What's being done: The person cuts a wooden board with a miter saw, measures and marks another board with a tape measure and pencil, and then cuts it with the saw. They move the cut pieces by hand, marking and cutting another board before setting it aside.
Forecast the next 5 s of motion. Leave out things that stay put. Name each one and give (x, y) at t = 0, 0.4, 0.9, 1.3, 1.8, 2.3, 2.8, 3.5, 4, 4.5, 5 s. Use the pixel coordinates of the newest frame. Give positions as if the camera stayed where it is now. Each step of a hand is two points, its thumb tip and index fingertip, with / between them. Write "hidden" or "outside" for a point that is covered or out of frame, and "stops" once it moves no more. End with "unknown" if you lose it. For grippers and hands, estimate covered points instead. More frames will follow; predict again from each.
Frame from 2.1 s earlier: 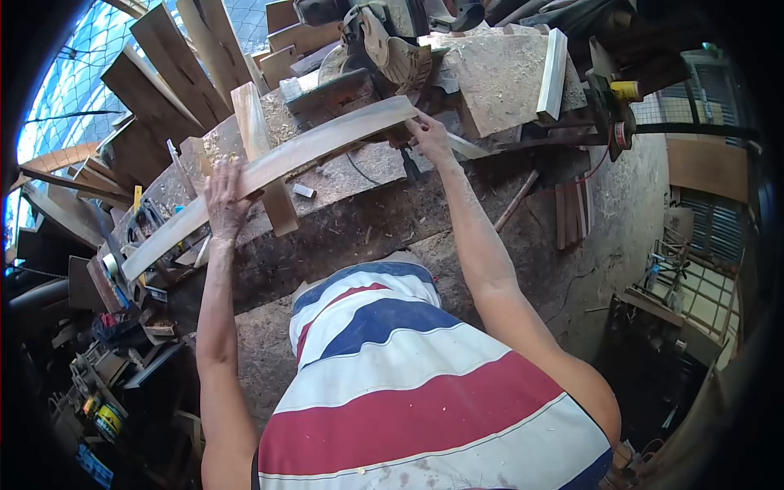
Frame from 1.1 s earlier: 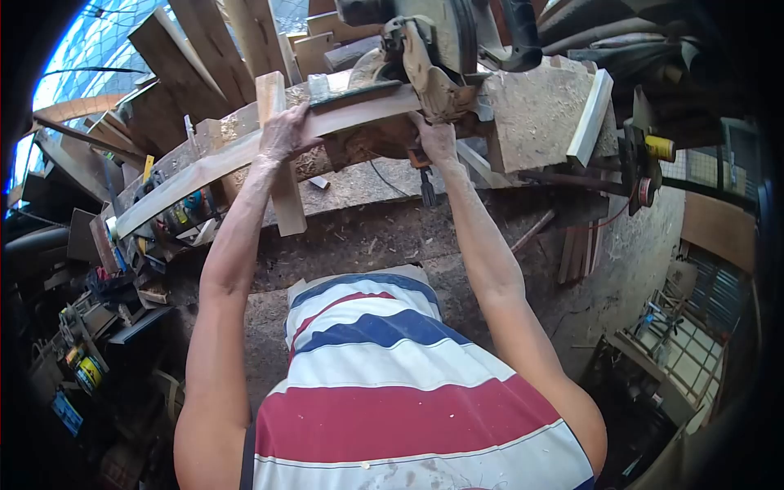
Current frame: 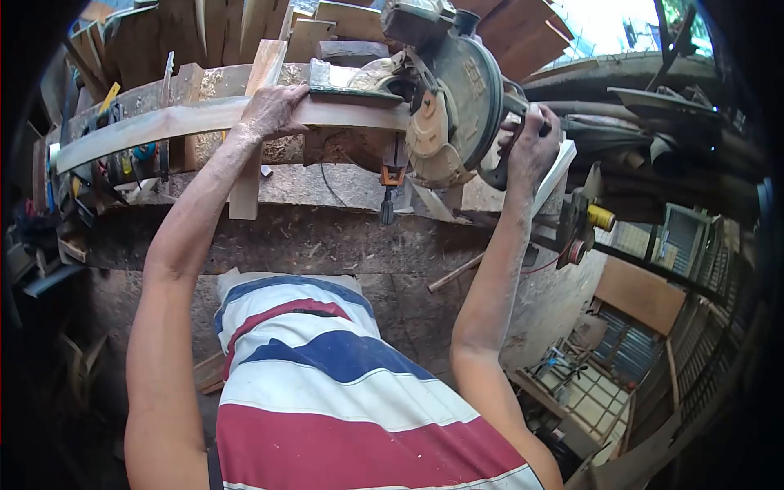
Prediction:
miter saw head: (459, 104) (456, 107) (455, 107) (453, 105) (457, 107) (454, 113) (451, 114) (448, 118) (449, 121) (444, 123) (442, 124)
left hand: (307, 128)/(306, 88) (304, 130)/(306, 86) (307, 130)/(305, 82) (333, 124)/(336, 87) stops
right hand: (537, 104)/(530, 106) (535, 110)/(527, 113) (531, 117)/(522, 119) (551, 113)/(524, 103) (555, 118)/(519, 105) (552, 131)/(513, 115) (545, 136)/(513, 116) (534, 146)/(508, 124) (533, 148)/(506, 126) (524, 155)/(502, 132) (519, 163)/(498, 137)

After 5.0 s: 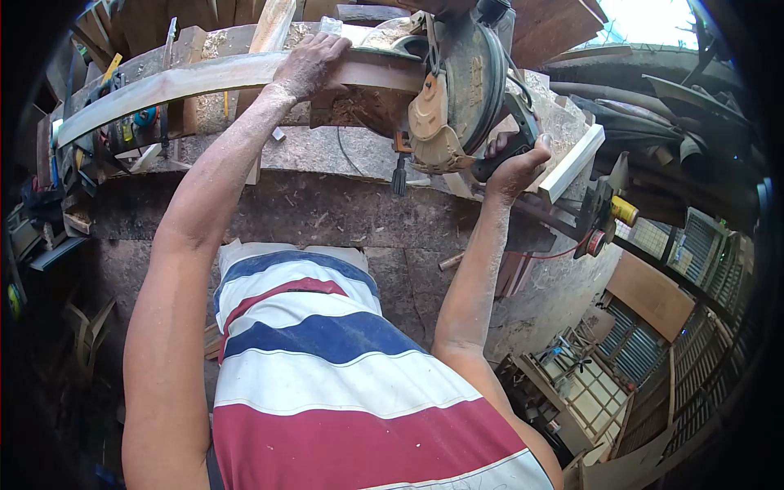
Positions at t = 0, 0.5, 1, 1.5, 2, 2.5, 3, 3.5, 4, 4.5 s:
long pale wooden board: (231, 71) (231, 72) (233, 72) (233, 71) (234, 73) (243, 90) (234, 91) (221, 92) (206, 96) (206, 96)
short wooden template board: (252, 94) (252, 94) (252, 94) (252, 94) (252, 94) (252, 94) (252, 94) (252, 94) (277, 81) (245, 200)
miter saw head: (463, 86) (462, 89) (462, 90) (470, 94) (488, 52) (495, 28) stops
right hand: (550, 139)/(526, 108) (546, 141)/(523, 111) (541, 145)/(518, 114) (544, 142)/(509, 137) (616, 39)/(584, 18) (415, 91)/(433, 90) (446, 192)/(465, 186) (318, 147)/(323, 128) (214, 149)/(230, 140) (229, 120)/(233, 117)

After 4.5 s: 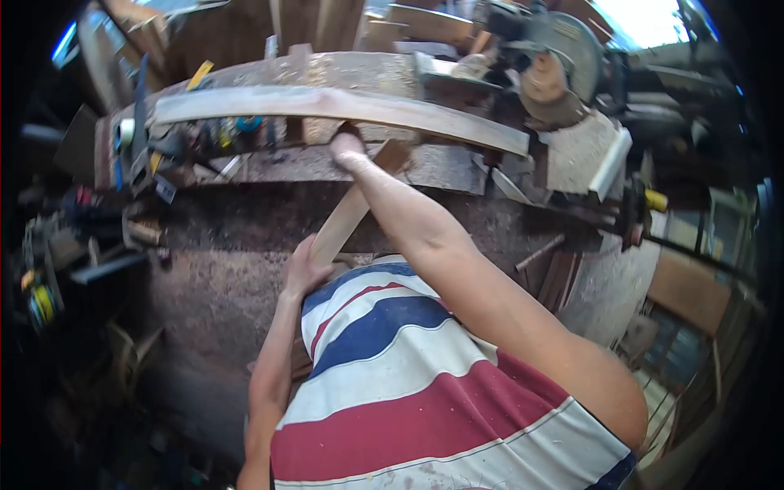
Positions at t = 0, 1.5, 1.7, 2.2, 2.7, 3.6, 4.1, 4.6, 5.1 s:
short wooden template board: (349, 211) (485, 126) (489, 129) (494, 131) (477, 127) (442, 115) (454, 119) (439, 119) (443, 155)
yellow pencil: hidden (543, 139) (544, 138) (546, 144) (546, 144) (434, 91) (353, 68) (351, 79) (491, 177)
left hand: (330, 266)/(317, 236) (419, 129)/(430, 96) (426, 130)/(440, 98) (438, 133)/(458, 103) (433, 132)/(458, 99) (420, 105)/(422, 94) (423, 106)/(423, 98) (419, 105)/(421, 98) (397, 156)/(413, 134)
right hand: (336, 135)/(336, 134) (537, 148)/(526, 150) (540, 149)/(529, 151) (542, 151)/(530, 156) (538, 152)/(531, 147) (367, 73)/(374, 78) (355, 83)/(359, 76) (357, 95)/(359, 88) (476, 182)/(474, 183)

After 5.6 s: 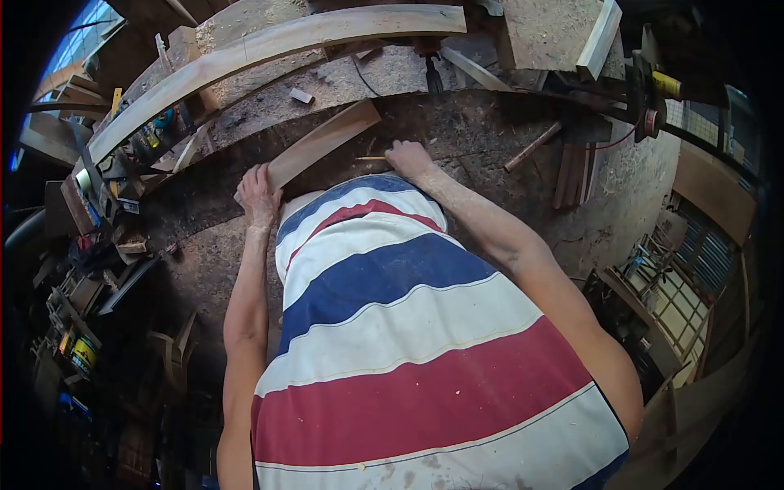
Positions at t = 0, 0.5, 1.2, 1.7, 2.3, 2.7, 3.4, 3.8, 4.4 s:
long pale wooden board: (251, 49) (251, 49) (333, 14) outside outside outside (297, 12) stops
left hand: (278, 193)/(266, 164) (241, 132)/(213, 112) (280, 51)/(261, 20) (316, 23)/(282, 8) unknown
right hand: (392, 159)/(393, 158) (424, 113)/(426, 105) (518, 20)/outside (553, 9)/outside unknown

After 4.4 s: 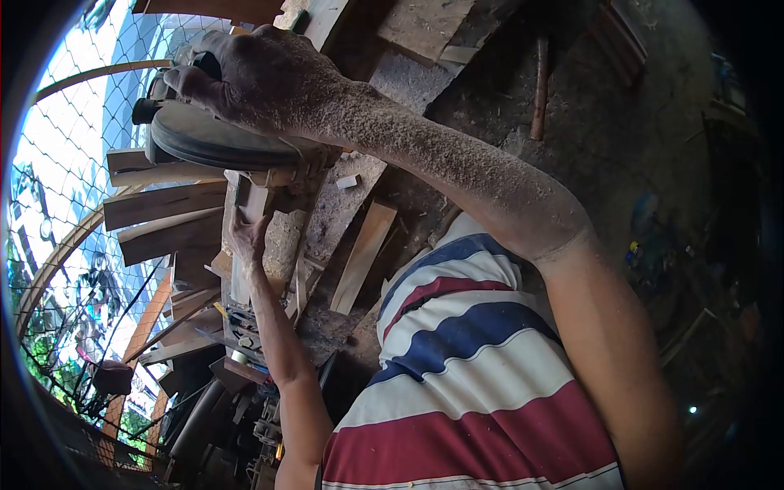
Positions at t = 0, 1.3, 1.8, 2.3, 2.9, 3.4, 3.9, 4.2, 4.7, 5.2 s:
long pale wooden board: (256, 198) (254, 202) (258, 186) (259, 182) (243, 262) stops
miter saw head: (220, 141) (218, 140) (225, 137) (220, 135) (225, 136) (227, 135) (230, 136) (233, 136) (236, 137) (240, 136)
left hand: (269, 211)/(244, 204) (270, 212)/(246, 207) (276, 187)/(239, 177) stops
right hand: (178, 92)/(219, 70) (173, 90)/(216, 70) (171, 81)/(228, 53) (161, 68)/(213, 80) (181, 87)/(232, 90) (187, 82)/(229, 79) (199, 80)/(223, 68) (210, 81)/(232, 83) (221, 87)/(251, 84) (236, 79)/(250, 76)

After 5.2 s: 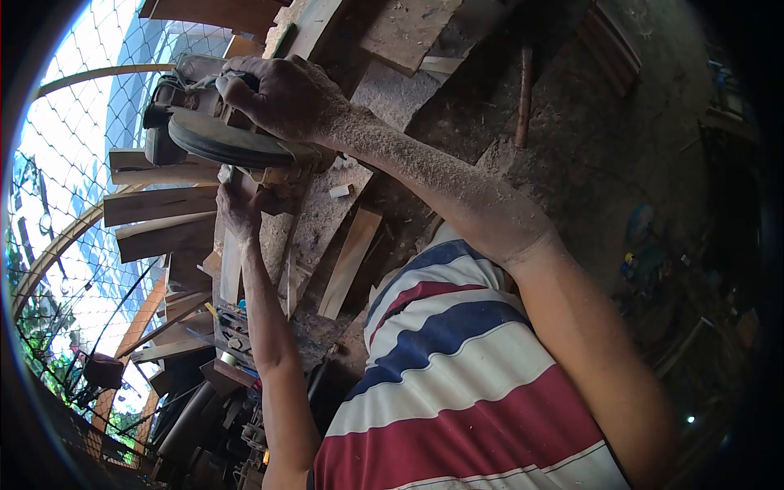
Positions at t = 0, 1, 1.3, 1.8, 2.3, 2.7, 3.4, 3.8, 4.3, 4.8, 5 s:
long pale wooden board: (230, 263) (231, 260) (231, 260) (230, 260) (229, 255) (230, 244) (229, 247) (225, 251) (233, 244) (235, 234) (236, 233)
miter saw head: (230, 138) (238, 139) (239, 138) (249, 138) (165, 129) stops
short pale wooden piece: hidden hidden hidden hidden (294, 50) (297, 55) outside outside outside outside outside
left hand: (267, 189)/(233, 181) (263, 186)/(232, 181) (264, 189)/(232, 181) (263, 190)/(231, 182) (260, 189)/(225, 179) (260, 190)/(227, 179) (260, 194)/(226, 179) (262, 192)/(234, 179) (263, 192)/(235, 183) (259, 189)/(227, 186) (255, 192)/(213, 187)
right hand: (221, 86)/(237, 84) (248, 91)/(255, 76) (251, 91)/(257, 73) (278, 105)/(275, 76) (179, 32)/(177, 18) (337, 6)/outside outside outside outside (285, 207)/(257, 200) (275, 194)/(239, 189)

